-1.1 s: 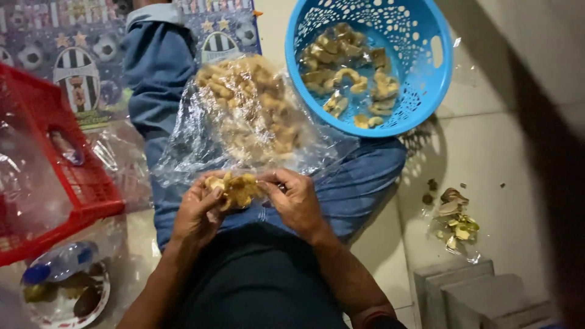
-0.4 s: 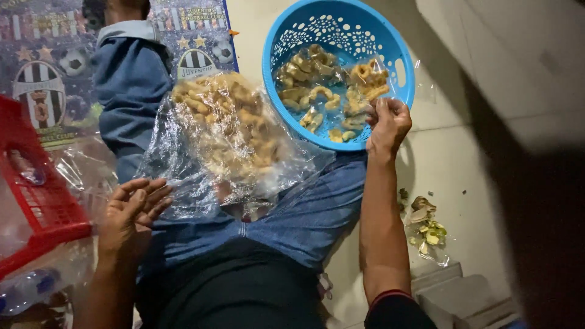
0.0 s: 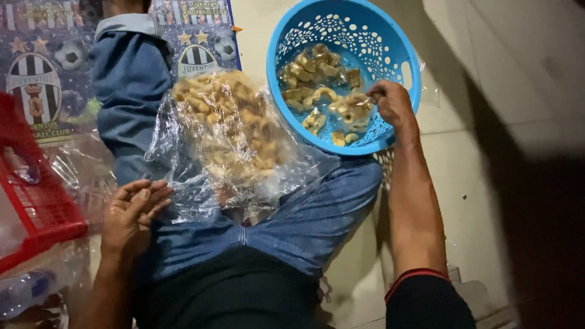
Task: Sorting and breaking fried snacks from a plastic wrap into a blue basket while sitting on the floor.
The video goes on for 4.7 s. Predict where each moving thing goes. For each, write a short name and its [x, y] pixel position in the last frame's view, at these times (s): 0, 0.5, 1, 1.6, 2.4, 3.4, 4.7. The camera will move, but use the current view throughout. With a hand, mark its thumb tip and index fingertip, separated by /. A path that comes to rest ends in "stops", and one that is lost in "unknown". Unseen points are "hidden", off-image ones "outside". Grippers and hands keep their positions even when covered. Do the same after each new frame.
small clear packet of fried snacks: [352, 110] [341, 124] [340, 115] [354, 109] stops
small empty clear plastic bag: hidden hidden [99, 182] [83, 176] [149, 190] [177, 205] [195, 185]
left hand: [145, 192]/[146, 183] [117, 193]/[116, 187] [118, 174]/[89, 164] [47, 151]/[49, 155] [109, 183]/[121, 179] [157, 175]/[166, 179] [142, 181]/[145, 185]
right hand: [375, 93]/[366, 95] [339, 102]/[343, 103] [347, 116]/[345, 98] [352, 144]/[356, 132] [178, 195]/[200, 142] [206, 193]/[216, 175] [192, 195]/[204, 161]

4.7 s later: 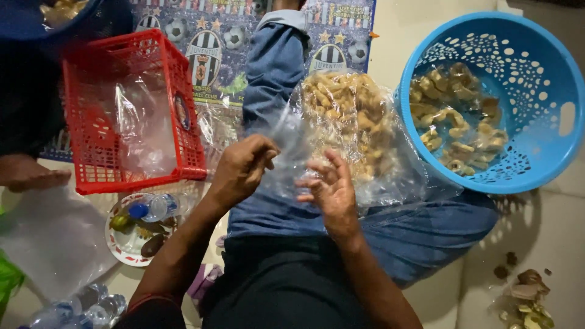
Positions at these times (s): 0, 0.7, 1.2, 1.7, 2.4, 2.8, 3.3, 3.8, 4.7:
small empty clear plastic bag: [315, 169] [335, 161] [334, 160] [324, 175] [335, 183] [334, 186] [335, 189] [333, 188] [339, 195]
spare clear plastic bag: [285, 146] [214, 104] [221, 114] stops
left hand: [276, 152]/[277, 157] [216, 114]/[212, 103] [253, 139]/[264, 131] [292, 152]/[290, 130] [321, 174]/[329, 156] [317, 173]/[336, 170] [320, 180]/[334, 178] [321, 181]/[325, 149] [330, 191]/[352, 192]
right hand: [314, 177]/[326, 151] [338, 167]/[340, 164] [357, 166]/[358, 164] [332, 192]/[366, 170] [349, 181]/[354, 166] [336, 189]/[337, 179] [341, 189]/[350, 163] [343, 179]/[343, 178] [338, 201]/[345, 205]

